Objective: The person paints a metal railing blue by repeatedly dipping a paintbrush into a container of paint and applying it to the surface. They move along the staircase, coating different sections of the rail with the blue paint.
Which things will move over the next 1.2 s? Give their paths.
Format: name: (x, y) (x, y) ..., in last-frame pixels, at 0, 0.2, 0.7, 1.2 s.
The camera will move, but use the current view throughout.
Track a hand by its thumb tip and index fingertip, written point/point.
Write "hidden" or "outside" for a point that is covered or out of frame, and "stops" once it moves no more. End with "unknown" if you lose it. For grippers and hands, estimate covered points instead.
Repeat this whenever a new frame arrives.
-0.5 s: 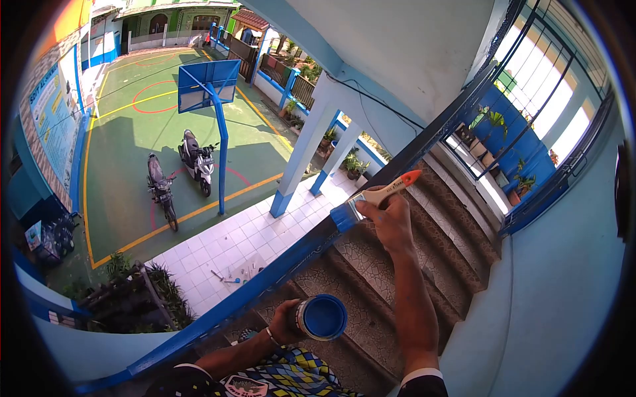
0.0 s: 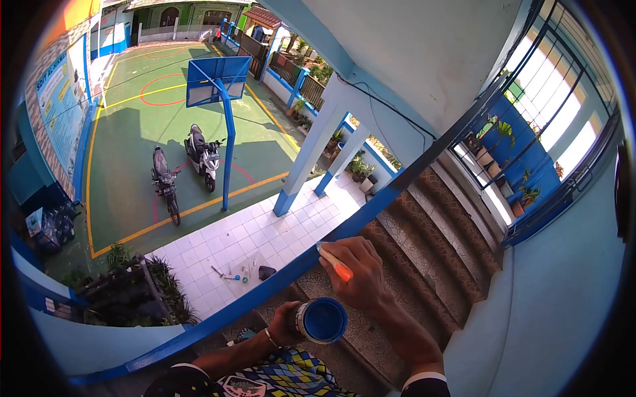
paintbrush with orange-tipped wooden handle: (333, 262) (383, 199) (358, 216) (298, 280)
small can of blue paint: (322, 321) (321, 319) (323, 323) (320, 334)
right hand: (331, 254)/(333, 241) (364, 211)/(369, 202) (361, 216)/(357, 202) (287, 285)/(289, 270)

